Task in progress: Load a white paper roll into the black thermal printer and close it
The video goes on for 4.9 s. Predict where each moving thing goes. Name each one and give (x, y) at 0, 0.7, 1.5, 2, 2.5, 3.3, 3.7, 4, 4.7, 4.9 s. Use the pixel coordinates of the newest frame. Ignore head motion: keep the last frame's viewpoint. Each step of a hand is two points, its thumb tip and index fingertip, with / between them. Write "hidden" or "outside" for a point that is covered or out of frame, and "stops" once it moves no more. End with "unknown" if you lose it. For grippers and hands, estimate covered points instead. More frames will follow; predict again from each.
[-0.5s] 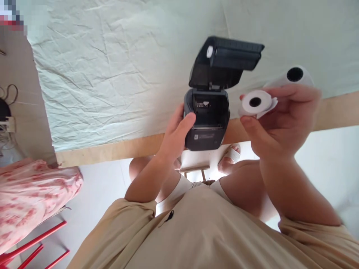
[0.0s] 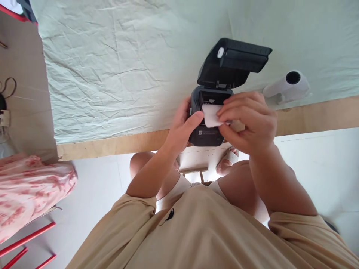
black thermal printer: (211, 105) (214, 112) (213, 112) (214, 112) (210, 110) (214, 110) (211, 104) stops
white paper roll with narrow core: (214, 115) hidden hidden hidden hidden (218, 110) (293, 75) (271, 81) (244, 89) (244, 89)
white paper roll with wide core: (285, 85) (285, 85) (285, 85) (285, 85) (285, 85) (285, 85) (285, 85) (285, 85) (287, 81) (270, 82)
left hand: (199, 106)/(202, 97) (213, 126)/(200, 89) (209, 114)/(206, 97) (210, 115)/(206, 93) (189, 95)/(202, 104) (205, 98)/(209, 109) (194, 94)/(204, 103) stops

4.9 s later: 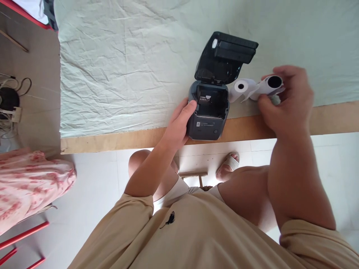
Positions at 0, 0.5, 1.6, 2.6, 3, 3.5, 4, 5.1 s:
white paper roll with narrow core: (240, 90) (240, 90) (240, 90) (240, 90) (240, 90) (240, 90) (240, 90) (238, 97)
white paper roll with wide core: (268, 86) (233, 97) (212, 111) hidden hidden (212, 105) (330, 58) (278, 78)
left hand: (194, 92)/(203, 104) (205, 101)/(204, 103) (216, 127)/(199, 91) (193, 93)/(204, 98) (187, 91)/(200, 101) (189, 90)/(203, 104) (191, 90)/(202, 103) (187, 91)/(201, 102)
right hand: (255, 102)/(269, 72) (228, 107)/(247, 86) (241, 97)/(261, 54) (227, 109)/(231, 118) (226, 114)/(239, 110) (212, 109)/(212, 103) (251, 84)/(256, 62) (226, 107)/(226, 90)

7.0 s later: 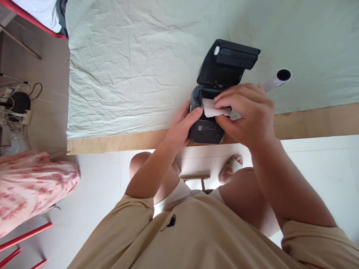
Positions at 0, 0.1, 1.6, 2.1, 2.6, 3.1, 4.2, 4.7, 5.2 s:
white paper roll with narrow core: (215, 107) (210, 109) hidden (214, 108) (238, 98) (244, 90) (241, 92) stops
white paper roll with wide core: (277, 80) (277, 80) (277, 80) (277, 80) (277, 80) (277, 80) (287, 74) (211, 109) (213, 114)
left hand: (203, 100)/(205, 105) (205, 102)/(203, 103) (187, 96)/(196, 106) (192, 94)/(206, 105) (196, 93)/(204, 99) (196, 92)/(202, 98) (203, 98)/(202, 98) (206, 102)/(205, 99) (215, 121)/(198, 92)
right hand: (219, 109)/(213, 114) (212, 114)/(210, 120) (215, 119)/(222, 89) (230, 96)/(230, 101) (238, 104)/(234, 84) (229, 100)/(235, 86) (254, 101)/(299, 56) (218, 113)/(215, 121) (248, 100)/(249, 91)

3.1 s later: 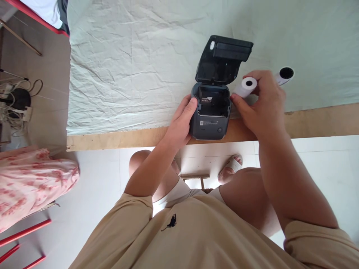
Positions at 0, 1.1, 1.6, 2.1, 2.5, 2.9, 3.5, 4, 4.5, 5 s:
white paper roll with wide core: (284, 75) (289, 71) (211, 106) (213, 111) (213, 110) (213, 108) (213, 106) (219, 111) (297, 74) (288, 76)
left hand: (197, 89)/(203, 96) (204, 96)/(203, 96) (207, 99)/(206, 97) (215, 119)/(199, 89) (213, 104)/(207, 99) (197, 91)/(208, 93) (195, 90)/(208, 99) (207, 97)/(209, 107) (205, 96)/(205, 104) (204, 96)/(207, 102)
right hand: (230, 99)/(236, 84) (256, 99)/(302, 52) (219, 111)/(215, 118) (250, 97)/(251, 87) (216, 112)/(240, 123) (221, 109)/(235, 121) (242, 94)/(257, 106) (227, 114)/(221, 97) (270, 85)/(276, 76) (240, 101)/(235, 74)

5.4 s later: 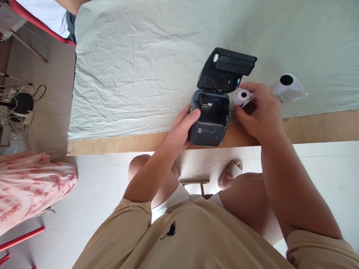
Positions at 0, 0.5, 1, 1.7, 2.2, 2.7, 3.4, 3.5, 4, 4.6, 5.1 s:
white paper roll with narrow core: (241, 97) (224, 104) (213, 113) hidden hidden hidden (216, 117) (216, 119) (249, 95) (242, 97) (242, 97)
white paper roll with wide core: (284, 86) (284, 86) (284, 86) (284, 86) (284, 86) (284, 86) (284, 86) (284, 86) (284, 86) (278, 84) (271, 89)
left hand: (201, 103)/(207, 108) (203, 105)/(205, 110) (202, 105)/(204, 105) (214, 127)/(198, 95) (200, 102)/(207, 99) (186, 98)/(201, 103) (205, 105)/(210, 114) (204, 104)/(209, 113) (200, 100)/(205, 107) stops
right hand: (235, 108)/(233, 88) (229, 110)/(221, 101) (219, 115)/(214, 124) (220, 117)/(221, 88) (218, 120)/(219, 85) (213, 123)/(221, 89) (217, 121)/(210, 109) (218, 121)/(212, 107) (230, 104)/(236, 93) (264, 97)/(278, 72) (258, 102)/(263, 75)

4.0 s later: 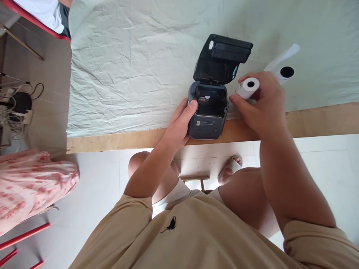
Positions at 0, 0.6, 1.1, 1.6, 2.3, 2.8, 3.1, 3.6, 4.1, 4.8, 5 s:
white paper roll with narrow core: (247, 88) (239, 90) stops
white paper roll with wide core: (284, 74) (277, 76) (270, 82) (272, 80) (216, 100) (210, 109) (210, 112) hidden hidden (212, 113) (213, 112)
left hand: (198, 95)/(202, 102) (198, 94)/(203, 102) (199, 95)/(203, 104) (199, 94)/(204, 101) (201, 96)/(203, 101) (214, 122)/(199, 94) (213, 126)/(198, 92) (209, 103)/(201, 99) (187, 89)/(199, 101) (204, 95)/(207, 107) (207, 97)/(206, 109)
right hand: (229, 99)/(235, 87) (264, 91)/(278, 65) (257, 96)/(263, 68) (260, 97)/(268, 64) (223, 106)/(216, 104) (229, 103)/(224, 104) (248, 97)/(247, 87) (208, 110)/(236, 121) (211, 117)/(234, 117) (218, 109)/(213, 107) (217, 118)/(210, 109)

